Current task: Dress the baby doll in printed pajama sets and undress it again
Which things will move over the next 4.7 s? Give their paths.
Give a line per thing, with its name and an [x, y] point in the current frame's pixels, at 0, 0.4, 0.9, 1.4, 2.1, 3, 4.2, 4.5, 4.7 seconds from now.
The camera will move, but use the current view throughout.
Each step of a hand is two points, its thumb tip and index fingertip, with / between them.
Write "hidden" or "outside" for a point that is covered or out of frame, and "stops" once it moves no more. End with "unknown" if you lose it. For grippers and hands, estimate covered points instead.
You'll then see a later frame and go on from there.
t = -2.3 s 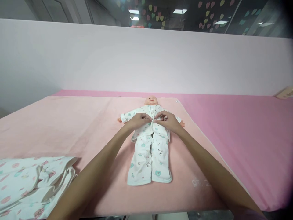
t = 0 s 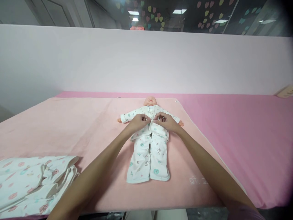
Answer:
left hand: [150, 122]/[150, 122] [152, 121]/[151, 121] [151, 122]/[151, 122] [154, 121]/[152, 123] [155, 121]/[150, 122] [152, 121]/[150, 120] [154, 110]/[146, 113] stops
right hand: [154, 121]/[155, 120] [154, 121]/[155, 119] [152, 121]/[153, 119] [151, 121]/[153, 119] [153, 120]/[154, 119] [152, 121]/[154, 119] [153, 110]/[155, 111] stops

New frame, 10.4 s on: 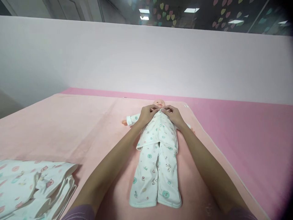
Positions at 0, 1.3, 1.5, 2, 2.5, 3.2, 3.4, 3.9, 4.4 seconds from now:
left hand: [159, 109]/[160, 109] [160, 107]/[158, 110] [160, 108]/[158, 110] [159, 109]/[158, 110] [158, 110]/[156, 110] [155, 119]/[161, 115] [155, 117]/[159, 112] [155, 119]/[158, 113] [144, 151]/[146, 136]
right hand: [162, 110]/[162, 109] [161, 111]/[160, 108] [161, 111]/[161, 108] [160, 110]/[161, 109] [162, 110]/[163, 109] [171, 128]/[167, 118] [171, 128]/[168, 118] [160, 148]/[158, 141] [162, 143]/[158, 144]

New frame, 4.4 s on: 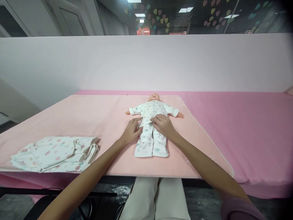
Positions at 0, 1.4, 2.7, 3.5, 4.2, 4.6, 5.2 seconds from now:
left hand: [142, 128]/[143, 119] [136, 157]/[137, 153] [132, 123]/[131, 117] [133, 112]/[133, 108] [131, 112]/[131, 111] [132, 112]/[131, 109] [136, 114]/[132, 108]
right hand: [155, 121]/[152, 122] [167, 156]/[169, 159] [176, 119]/[177, 120] [176, 113]/[176, 107] [177, 110]/[173, 110] [173, 113]/[174, 110] [169, 115]/[172, 114]

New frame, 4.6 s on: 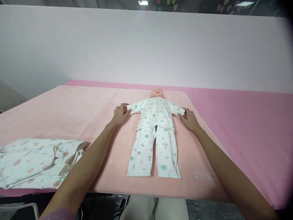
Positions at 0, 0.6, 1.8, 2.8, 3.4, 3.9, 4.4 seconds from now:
left hand: [130, 110]/[129, 106] [135, 113]/[131, 105] [130, 111]/[130, 109] [129, 111]/[128, 106] [125, 111]/[126, 106] [121, 110]/[124, 104] [157, 106]/[152, 109]
right hand: [178, 114]/[179, 110] [175, 116]/[177, 114] [180, 114]/[181, 112] [182, 116]/[183, 108] [184, 117]/[184, 108] [186, 117]/[184, 108] [156, 112]/[160, 114]

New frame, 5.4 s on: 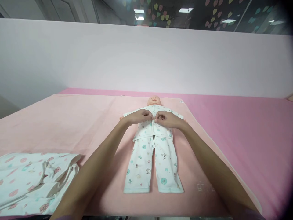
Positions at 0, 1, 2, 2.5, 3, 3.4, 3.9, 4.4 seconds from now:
left hand: [155, 119]/[151, 122] [155, 112]/[150, 117] [155, 112]/[150, 116] [155, 112]/[151, 115] [154, 112]/[151, 114] [153, 107]/[150, 109] stops
right hand: [155, 121]/[158, 122] [154, 111]/[156, 112] [155, 113]/[157, 114] [155, 112]/[158, 114] [156, 111]/[157, 115] [155, 107]/[157, 108] stops

